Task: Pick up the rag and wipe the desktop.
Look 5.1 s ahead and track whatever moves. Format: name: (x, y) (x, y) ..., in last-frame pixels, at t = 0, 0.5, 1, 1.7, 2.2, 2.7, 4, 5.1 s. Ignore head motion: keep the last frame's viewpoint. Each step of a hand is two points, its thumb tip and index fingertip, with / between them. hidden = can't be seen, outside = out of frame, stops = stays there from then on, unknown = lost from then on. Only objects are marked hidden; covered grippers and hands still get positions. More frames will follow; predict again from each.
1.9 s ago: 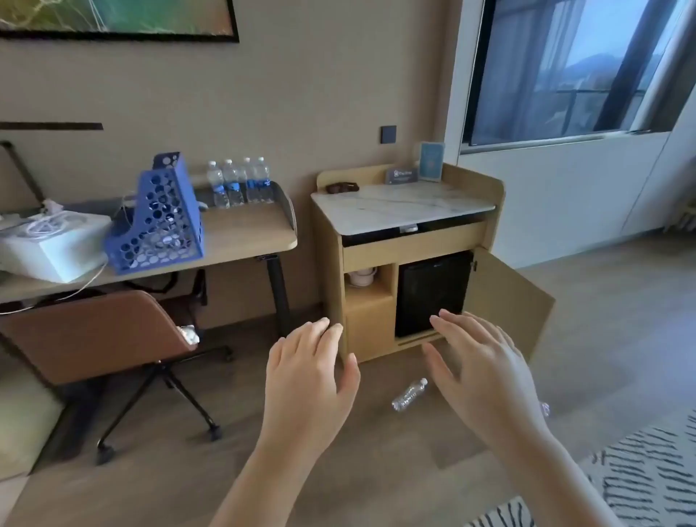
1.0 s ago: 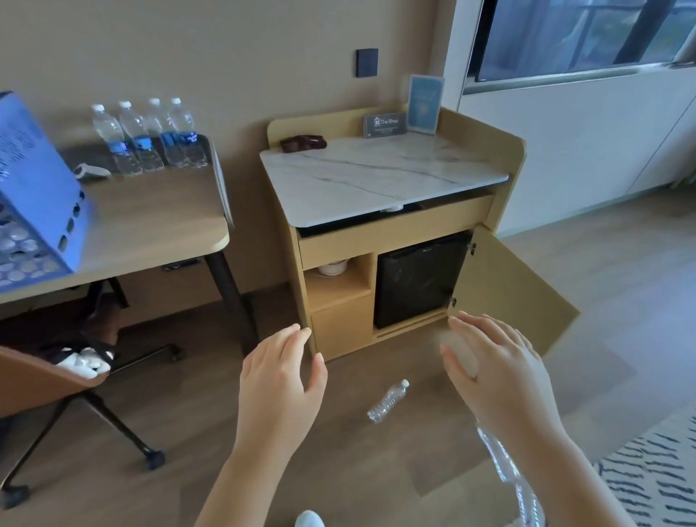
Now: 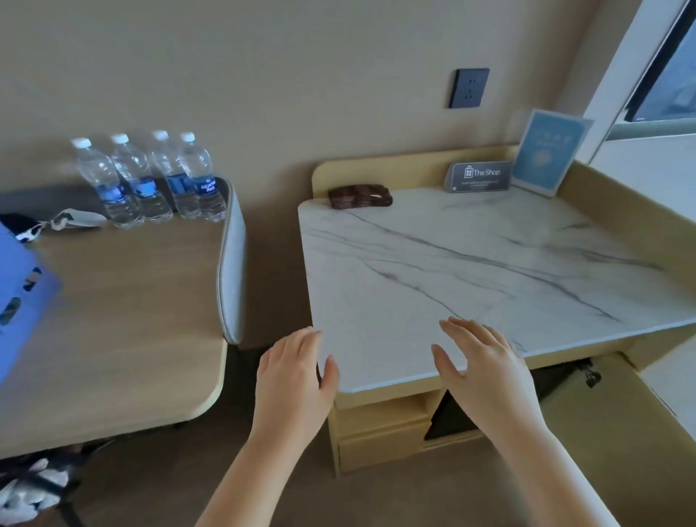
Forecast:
folded dark brown rag: (360, 197) (360, 197) (360, 197) (356, 195) (357, 201) (368, 224) (371, 224) (405, 317)
left hand: (327, 369)/(322, 346) (325, 283)/(319, 265) (327, 239)/(323, 228) (333, 232)/(326, 228) (331, 231)/(326, 229) (331, 231)/(326, 229) (330, 229)/(326, 229) (349, 290)/(356, 279)
right hand: (436, 348)/(444, 327) (400, 263)/(405, 251) (374, 213)/(379, 206) (355, 195)/(355, 186) (352, 199)/(353, 188) (362, 226)/(369, 213) (344, 217)/(347, 200) (386, 295)/(397, 267)

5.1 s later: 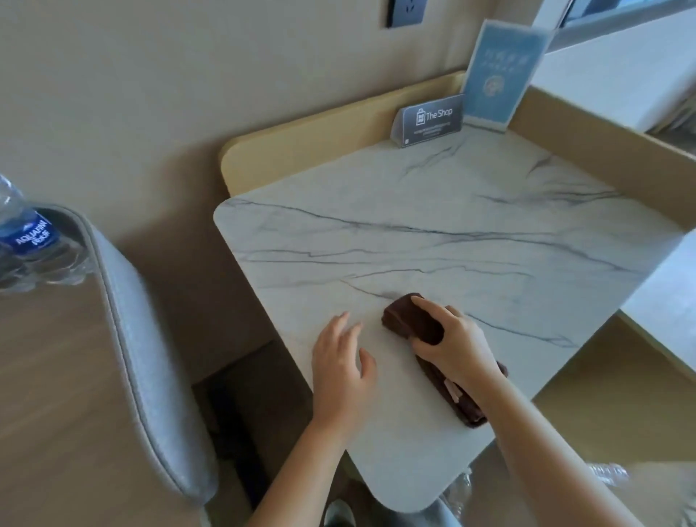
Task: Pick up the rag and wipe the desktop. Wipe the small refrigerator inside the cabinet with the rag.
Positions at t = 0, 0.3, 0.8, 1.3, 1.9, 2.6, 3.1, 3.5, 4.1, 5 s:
folded dark brown rag: (443, 358) (519, 414) outside outside outside outside (588, 388) (512, 379) (495, 364) (484, 365)
left hand: (361, 349)/(360, 324) (428, 381)/(433, 355) (628, 485)/(632, 454) outside outside (619, 414)/(599, 391) (539, 408)/(519, 391) (466, 398)/(458, 384) (453, 382)/(443, 382) (453, 388)/(451, 384)
right hand: (411, 337)/(411, 292) (496, 386)/(512, 339) outside outside outside outside/(692, 362) (573, 384)/(567, 355) (501, 374)/(506, 353) (492, 358)/(504, 343) (479, 360)/(492, 346)

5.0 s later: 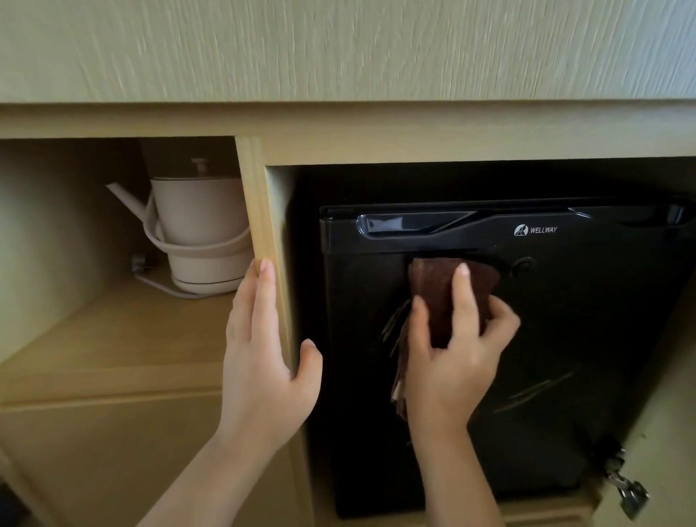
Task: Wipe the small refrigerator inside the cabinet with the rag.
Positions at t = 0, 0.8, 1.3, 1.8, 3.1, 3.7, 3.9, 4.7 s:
folded dark brown rag: (438, 331) (374, 401) (369, 371) (351, 354) (401, 359) (475, 319) (443, 369) (547, 367)
left hand: (309, 335)/(268, 255) (304, 340)/(270, 255) (299, 330)/(266, 255) (279, 313)/(251, 250) (317, 297)/(308, 245) (383, 259)/(377, 217) (402, 267)/(399, 226) (488, 274)/(484, 215)
right hand: (420, 300)/(464, 265) (348, 385)/(367, 339) (354, 343)/(382, 301) (333, 328)/(360, 286) (383, 326)/(414, 282) (471, 272)/(519, 237) (429, 328)/(462, 295) (552, 319)/(592, 292)

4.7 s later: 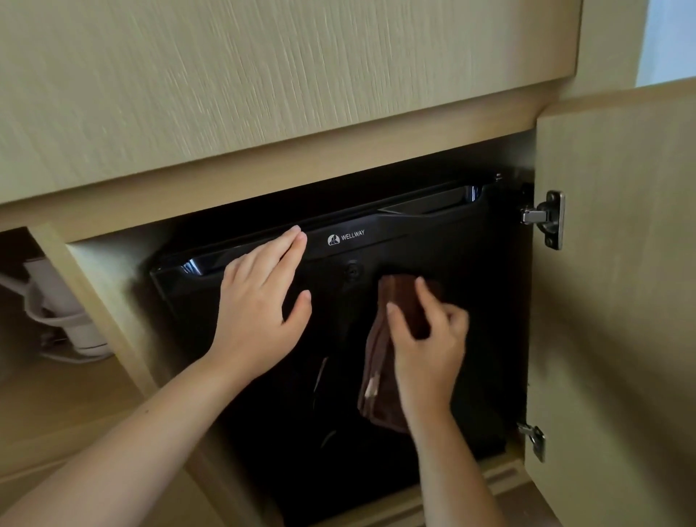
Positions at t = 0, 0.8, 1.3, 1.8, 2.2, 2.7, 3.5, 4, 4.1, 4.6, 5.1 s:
folded dark brown rag: (391, 350) (395, 317) (382, 320) (440, 303) (443, 272) (460, 283) (465, 375) (471, 341) (469, 369) (460, 333) (411, 355)
left hand: (306, 285)/(300, 233) (308, 275)/(305, 229) (338, 266)/(337, 218) (348, 268)/(334, 220) (351, 268)/(330, 217) (351, 268)/(330, 218) (359, 273)/(332, 215) (360, 272)/(334, 216) (360, 272)/(334, 217) (357, 273)/(334, 218) (292, 369)/(263, 308)
right hand: (390, 307)/(417, 275) (381, 279)/(410, 246) (366, 285)/(387, 254) (431, 267)/(459, 244) (443, 227)/(477, 203) (474, 236)/(509, 213) (491, 331)/(515, 326) (495, 298)/(520, 290) (499, 322)/(518, 318) (484, 287)/(513, 278) (399, 322)/(427, 302)

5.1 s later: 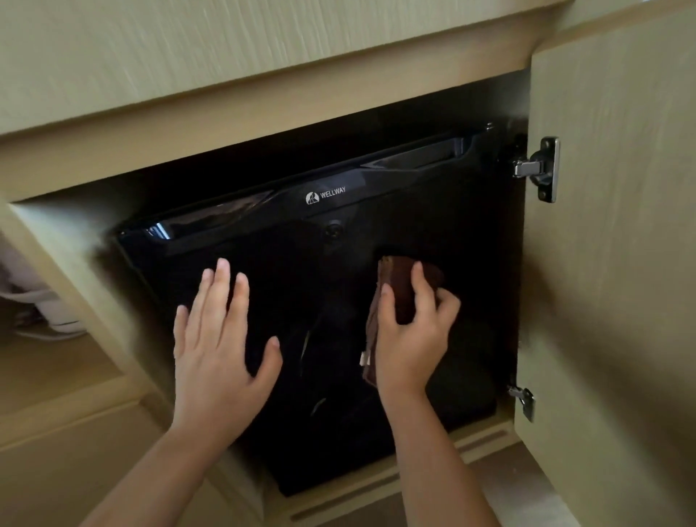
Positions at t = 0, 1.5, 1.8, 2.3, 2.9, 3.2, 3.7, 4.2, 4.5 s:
folded dark brown rag: (398, 319) (297, 359) (275, 433) (253, 443) (254, 450) (228, 396) (251, 355) (267, 419) (254, 406)
left hand: (272, 336)/(239, 274) (226, 409)/(187, 355) (224, 416)/(188, 358) (196, 439)/(167, 378) (160, 471)/(144, 398) (155, 469)/(149, 400) (180, 429)/(152, 372) (162, 422)/(141, 362) (200, 406)/(167, 354)
right hand: (385, 286)/(414, 264) (282, 333)/(307, 292) (263, 415)/(270, 371) (240, 422)/(241, 384) (242, 435)/(234, 397) (213, 365)/(226, 325) (230, 318)/(246, 277) (250, 394)/(250, 352) (239, 381)/(247, 339)

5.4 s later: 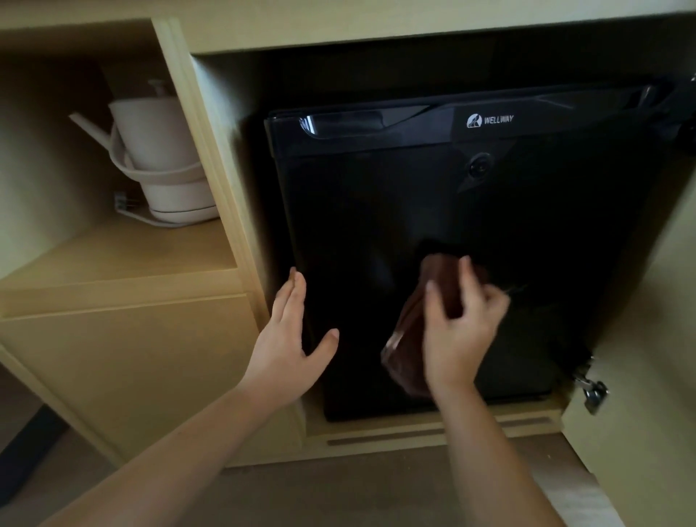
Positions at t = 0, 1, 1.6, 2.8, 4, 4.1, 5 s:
folded dark brown rag: (430, 324) (406, 347) (457, 333) (523, 345) (544, 356) (517, 376) (534, 392)
left hand: (336, 327)/(301, 264) (353, 336)/(322, 269) (476, 244)/(480, 179) (523, 265)/(518, 181) (527, 266)/(522, 181) (527, 267)/(522, 181) (518, 327)/(532, 264)
right hand: (431, 284)/(466, 256) (390, 322)/(410, 284) (440, 302)/(461, 274) (531, 308)/(561, 292) (571, 326)/(591, 324) (536, 347)/(553, 343) (562, 364)/(574, 366)

